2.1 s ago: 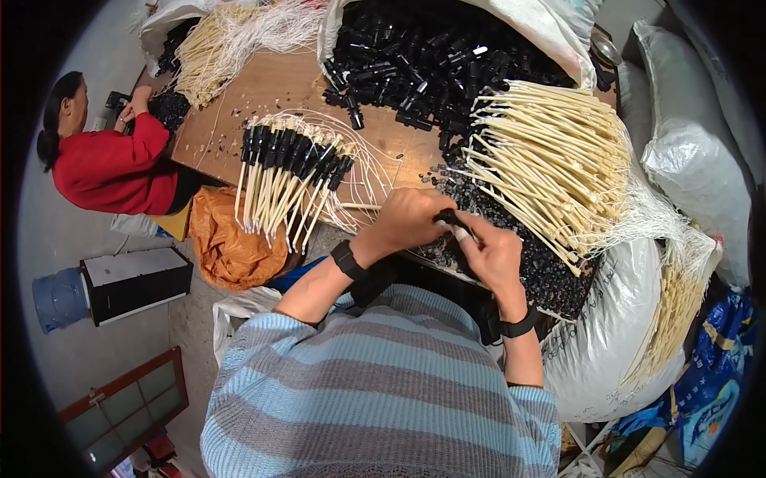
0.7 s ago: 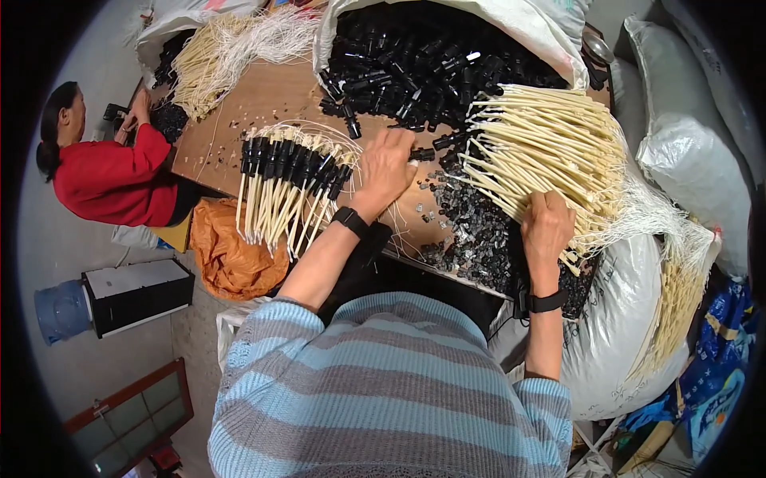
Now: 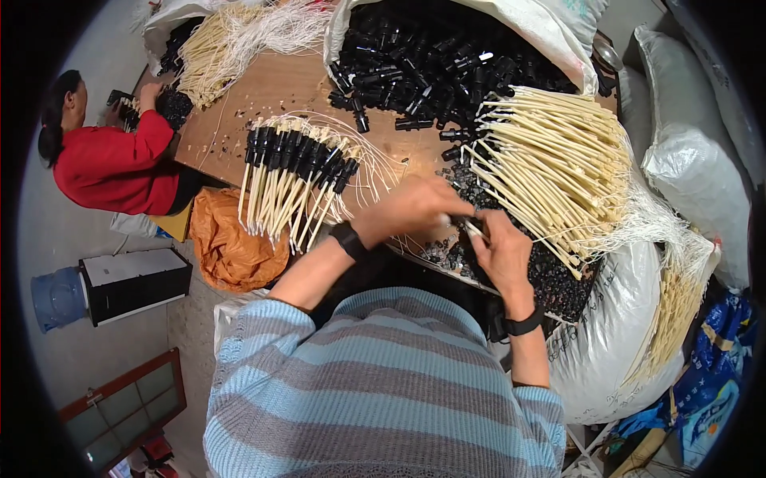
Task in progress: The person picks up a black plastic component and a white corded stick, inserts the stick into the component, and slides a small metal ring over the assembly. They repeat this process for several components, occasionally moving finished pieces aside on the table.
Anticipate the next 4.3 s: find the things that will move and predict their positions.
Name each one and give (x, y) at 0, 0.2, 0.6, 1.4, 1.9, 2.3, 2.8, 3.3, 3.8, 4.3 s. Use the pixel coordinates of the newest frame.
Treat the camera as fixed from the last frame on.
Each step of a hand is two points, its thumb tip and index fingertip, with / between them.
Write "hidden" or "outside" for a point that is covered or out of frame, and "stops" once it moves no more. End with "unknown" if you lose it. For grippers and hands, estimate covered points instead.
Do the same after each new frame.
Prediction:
black plastic component: (456, 219) (460, 214) (434, 193) (435, 222) (450, 229) (456, 225) (440, 211) (460, 223) (450, 220) hidden
cream stick with white cord: (474, 229) (478, 220) (455, 184) (405, 218) (421, 224) (427, 220) (428, 211) (440, 226) (378, 215) hidden
left hand: (439, 211)/(467, 204) (442, 219)/(462, 206) (439, 211)/(447, 193) (434, 227)/(451, 215) (419, 190)/(431, 175) (428, 196)/(436, 190) (448, 212)/(455, 199) (446, 227)/(465, 210) (443, 227)/(447, 217) (294, 148)/(286, 130)
right hand: (479, 233)/(481, 223) (491, 221)/(500, 220) (453, 227)/(458, 217) (453, 228)/(453, 219) (461, 228)/(459, 224) (466, 219)/(464, 222) (457, 215)/(454, 216) (473, 221)/(471, 212) (453, 227)/(465, 222) (435, 216)/(443, 204)

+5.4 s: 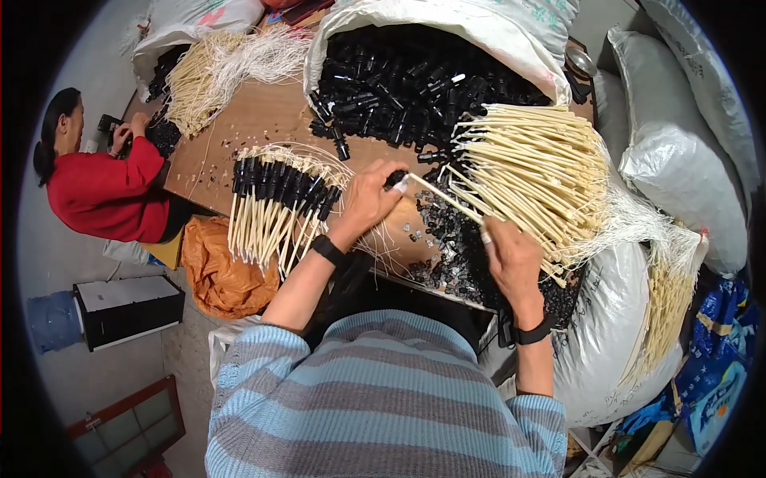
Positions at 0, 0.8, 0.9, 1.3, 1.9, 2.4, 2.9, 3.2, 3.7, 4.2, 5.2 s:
black plastic component: (394, 179) (416, 231) (410, 223) (388, 210) (413, 225) (426, 245) (426, 261) (434, 259) (434, 250) (434, 239) (418, 235)
cream stick with white cord: (450, 201) (446, 246) (452, 240) (402, 202) (392, 225) (369, 240) (401, 261) (406, 258) (382, 249) (413, 236) (386, 239)
left hand: (401, 186)/(401, 169) (406, 221)/(418, 217) (405, 228)/(418, 221) (395, 218)/(394, 213) (396, 230)/(417, 217) (415, 249)/(436, 237) (395, 233)/(400, 227) (401, 226)/(414, 218) (446, 253)/(458, 250) (424, 240)/(433, 235) (421, 247)/(426, 234)
right hand: (491, 233)/(491, 223) (468, 251)/(471, 234) (480, 244)/(487, 226) (485, 253)/(485, 253) (445, 245)/(444, 236) (435, 252)/(433, 240) (437, 254)/(436, 249) (449, 255)/(447, 253) (449, 251)/(440, 240) (441, 248)/(442, 238) (445, 251)/(438, 234)

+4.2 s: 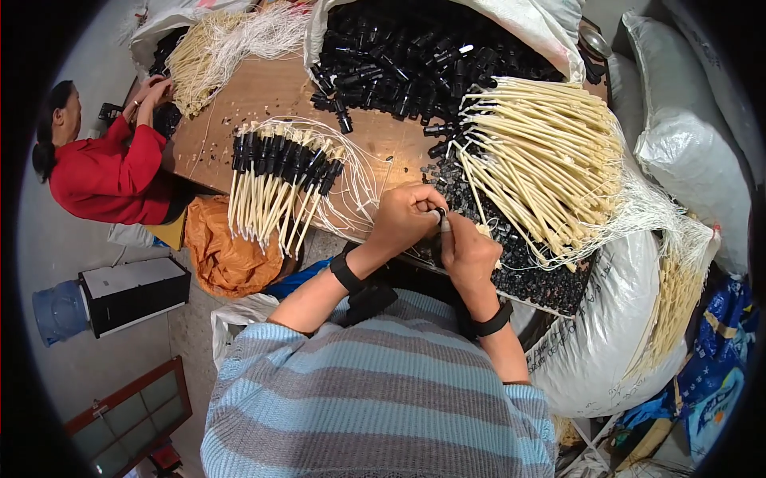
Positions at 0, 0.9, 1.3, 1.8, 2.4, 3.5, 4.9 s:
black plastic component: (440, 215) (423, 211) (431, 210) hidden hidden hidden hidden
cream stick with white cord: (419, 212) (390, 214) (351, 217) hidden hidden hidden hidden
black plastic component: hidden hidden hidden hidden (409, 151) (420, 206) (435, 215)
cream stick with white cord: hidden hidden hidden (470, 177) (463, 183) (445, 218) (370, 206)
left hand: (430, 216)/(439, 211) (426, 223)/(432, 209) (413, 220)/(422, 202) (340, 163)/(338, 138) (402, 159)/(407, 144) (422, 205)/(427, 197) (415, 217)/(438, 204)
right hand: (447, 225)/(448, 215) (452, 228)/(444, 210) (430, 218)/(436, 199) (454, 222)/(462, 211) (489, 218)/(490, 211) (462, 236)/(464, 222) (444, 222)/(442, 210)

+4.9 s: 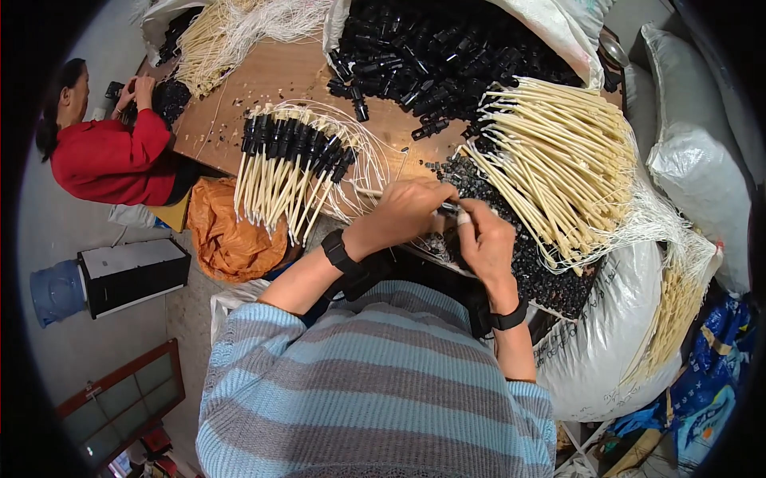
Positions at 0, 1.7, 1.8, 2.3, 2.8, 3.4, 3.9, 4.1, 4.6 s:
black plastic component: (448, 209) (454, 216) (449, 215) (461, 222) (469, 222) (460, 205) (458, 203) (456, 202) (463, 204)
cream stick with white cord: (383, 196) hidden (421, 211) (423, 213) (404, 196) (441, 200) (446, 201) (445, 201) (413, 167)
left hand: (427, 210)/(451, 198) (448, 201)/(458, 190) (436, 186)/(445, 178) (415, 166)/(418, 153) (466, 215)/(475, 207) (448, 205)/(463, 190) (452, 199)/(460, 194) (454, 199)/(458, 195) (460, 194)/(465, 186)
right hand: (457, 217)/(455, 205) (464, 210)/(458, 209) (464, 212)/(459, 210) (473, 219)/(469, 218) (471, 211)/(464, 210) (465, 211)/(468, 203) (467, 216)/(471, 207) (466, 218)/(469, 210) (470, 219)/(476, 204)

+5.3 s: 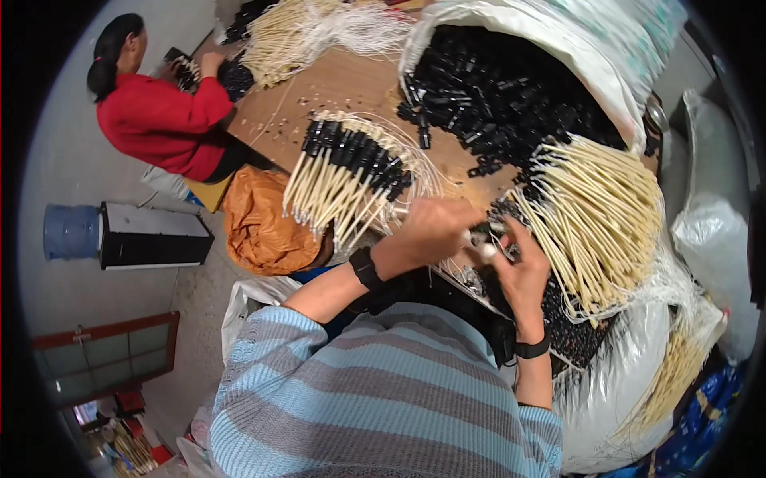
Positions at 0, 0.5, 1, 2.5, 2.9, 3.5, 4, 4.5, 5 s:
black plastic component: hidden hidden (482, 181) (467, 211) (486, 232) (485, 246) (483, 247) (484, 248) (489, 264)
cream stick with white cord: hidden (534, 217) (527, 223) (489, 206) (506, 230) (435, 221) (432, 222) (434, 223) (461, 252)
left hand: (461, 226)/(468, 219) (446, 180)/(460, 160) (468, 185)/(478, 168) (473, 229)/(479, 220) (480, 249)/(493, 237) (471, 245)/(491, 238) (483, 259)/(487, 240) (479, 252)/(496, 244) (473, 212)/(483, 206)
right hand: (497, 244)/(505, 235) (531, 251)/(538, 246) (547, 261)/(551, 254) (499, 261)/(509, 252) (494, 264)/(499, 257) (498, 258)/(501, 251) (496, 267)/(499, 258) (496, 260)/(499, 252) (504, 267)/(502, 264)

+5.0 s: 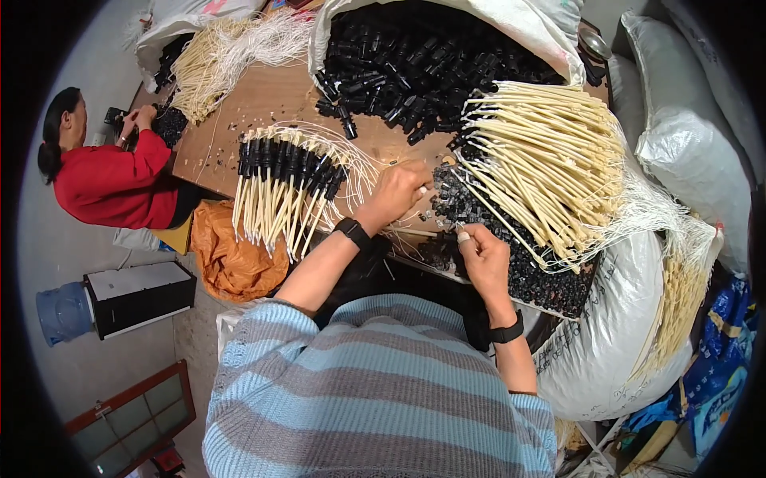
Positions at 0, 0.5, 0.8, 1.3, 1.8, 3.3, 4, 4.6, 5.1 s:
black plastic component: (446, 237) (444, 229) (446, 232) (443, 234) (444, 216) hidden (454, 223) hidden hidden
cream stick with white cord: (414, 232) (422, 223) (409, 225) (405, 226) (388, 217) (376, 215) (376, 210) hidden hidden
left hand: (418, 188)/(427, 179) (433, 208)/(445, 190) (392, 195)/(404, 174) (379, 192)/(381, 176) (441, 214)/(446, 206) (432, 208)/(432, 203) (438, 225)/(446, 219) (377, 177)/(373, 149) (415, 162)/(413, 154)
right hand: (462, 235)/(460, 232) (459, 221)/(456, 222) (462, 224)/(458, 227) (458, 227)/(455, 232) (451, 220)/(446, 222) (451, 231)/(452, 217) (452, 230)/(461, 222) (445, 242)/(446, 227) (509, 223)/(512, 223)

